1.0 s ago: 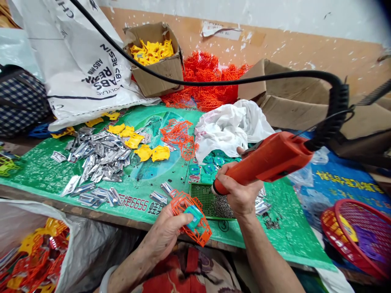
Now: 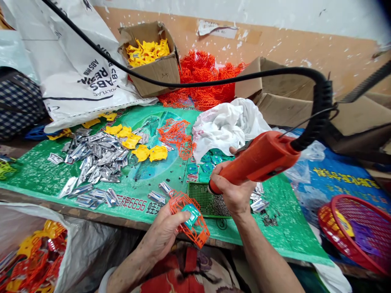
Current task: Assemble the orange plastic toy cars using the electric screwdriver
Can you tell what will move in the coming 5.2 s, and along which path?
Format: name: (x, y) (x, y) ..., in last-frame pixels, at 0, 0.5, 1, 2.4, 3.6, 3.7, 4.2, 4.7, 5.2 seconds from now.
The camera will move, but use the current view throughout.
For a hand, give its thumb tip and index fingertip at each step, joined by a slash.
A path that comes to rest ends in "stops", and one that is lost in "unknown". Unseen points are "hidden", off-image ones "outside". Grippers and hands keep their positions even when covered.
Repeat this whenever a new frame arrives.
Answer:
red-orange electric screwdriver: (255, 161) (289, 157) (305, 166) (302, 85) (285, 84) (274, 89) (280, 114) (294, 163) (288, 165)
orange toy car frame with teal insert: (189, 219) (187, 216) (187, 215) (177, 198) (185, 209) (185, 209) (187, 206) (185, 208) (185, 209)
left hand: (194, 212)/(192, 205) (191, 215)/(191, 203) (188, 205)/(189, 196) (171, 196)/(176, 189) (186, 203)/(185, 195) (186, 203)/(185, 194) (190, 200)/(189, 191) stops
right hand: (213, 174)/(222, 169) (226, 175)/(234, 167) (217, 191)/(225, 187) (181, 208)/(186, 198) (240, 133)/(251, 109) (233, 132)/(242, 116) (213, 164)/(223, 149) (213, 186)/(230, 145) (207, 190)/(225, 149)

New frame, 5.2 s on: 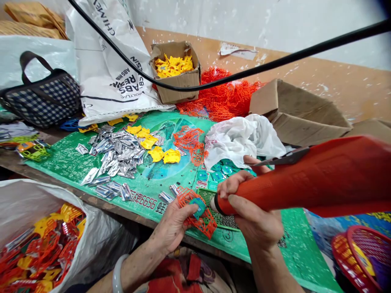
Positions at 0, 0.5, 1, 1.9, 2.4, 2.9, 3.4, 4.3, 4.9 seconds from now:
red-orange electric screwdriver: (309, 181) (308, 188) (316, 188) (269, 175) (274, 174) (304, 196) (299, 195) (303, 199) (310, 203)
right hand: (227, 194)/(247, 160) (224, 200)/(243, 167) (233, 197)/(252, 169) (225, 184)/(230, 185) (229, 182)/(236, 181) (247, 210)/(266, 174) (236, 208)/(252, 164) (229, 215)/(245, 176) (225, 217)/(236, 189)

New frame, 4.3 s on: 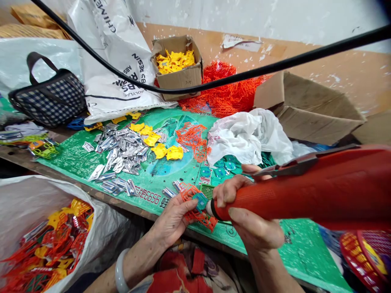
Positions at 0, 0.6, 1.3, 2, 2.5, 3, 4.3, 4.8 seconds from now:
orange toy car frame with teal insert: (197, 207) (194, 205) (188, 230) (145, 219) (160, 216) (177, 213) (198, 215) (198, 215)
silver plastic trim piece: (169, 193) (169, 193) (169, 193) (166, 198) (167, 214) (181, 210) (196, 233) hidden
left hand: (202, 200)/(202, 194) (200, 200)/(201, 190) (189, 222)/(194, 212) (141, 216)/(146, 202) (156, 220)/(163, 203) (168, 211)/(167, 188) (190, 232)/(200, 228) (188, 234)/(203, 231)
right hand: (231, 209)/(248, 170) (227, 211)/(238, 183) unknown

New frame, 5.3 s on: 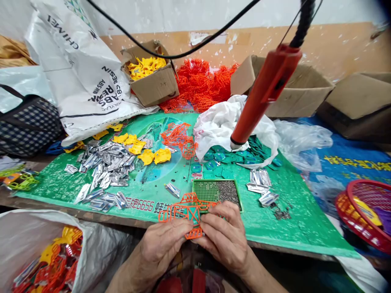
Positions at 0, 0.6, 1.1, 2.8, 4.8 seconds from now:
red-orange electric screwdriver: (264, 94) (264, 94) (264, 94) (264, 94) (258, 159)
orange toy car frame with teal insert: (191, 213) (197, 218) (193, 221) (174, 231) (179, 237)
silver plastic trim piece: hidden hidden hidden (168, 222) (175, 227)
left hand: (183, 237)/(195, 231) (182, 237)/(195, 224) (181, 243)/(190, 246) (178, 227)/(180, 221) (182, 235)/(183, 234)
right hand: (196, 236)/(199, 230) (203, 238)/(202, 232) (204, 242)/(200, 235) (297, 123)/(321, 92) (213, 185)/(218, 183)

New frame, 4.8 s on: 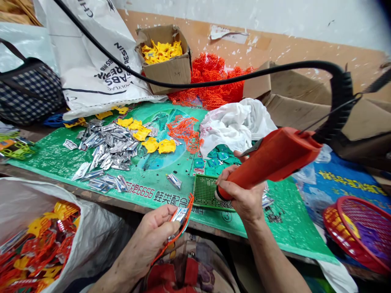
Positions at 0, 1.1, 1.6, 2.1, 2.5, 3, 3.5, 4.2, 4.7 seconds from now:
red-orange electric screwdriver: (270, 162) (288, 162) hidden hidden hidden (293, 168) (277, 166) (273, 170) (282, 166)
orange toy car frame with teal insert: (180, 225) (182, 216) (179, 218) (180, 217) (180, 219) (178, 211) (179, 210) (180, 209) (181, 214)
silver plastic trim piece: (180, 215) (183, 209) (182, 207) (182, 207) (183, 208) (179, 199) (179, 197) (178, 198) (180, 203)
left hand: (184, 223)/(184, 223) (188, 216)/(191, 209) (190, 213)/(190, 207) (189, 212)/(188, 209) (186, 217)/(188, 211) (187, 205)/(188, 198) (190, 201)/(190, 195) (188, 199)/(187, 200) (185, 202)/(188, 200)
right hand: (220, 181)/(225, 179) (225, 183)/(245, 145) (196, 196)/(216, 172) (193, 199)/(207, 178) (194, 196)/(212, 163) (214, 185)/(238, 151) (220, 185)/(226, 183) (218, 186)/(223, 185) (222, 183)/(231, 174)

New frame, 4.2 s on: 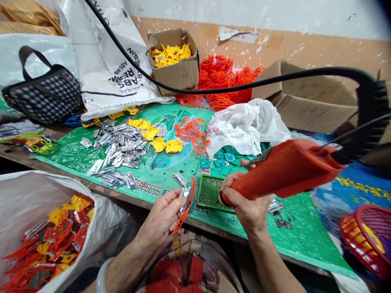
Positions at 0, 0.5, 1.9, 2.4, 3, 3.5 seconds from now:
red-orange electric screwdriver: (282, 171) (290, 166) (269, 155) (275, 155) (274, 154) (281, 156)
orange toy car frame with teal insert: (186, 207) (187, 212) hidden (182, 223) stops
silver plastic trim piece: (185, 196) (186, 201) hidden (186, 205) stops
right hand: (224, 187)/(229, 186) (229, 184)/(237, 174) (192, 198)/(210, 154) (195, 197)/(202, 181) (194, 196)/(199, 191) (193, 199)/(199, 200)

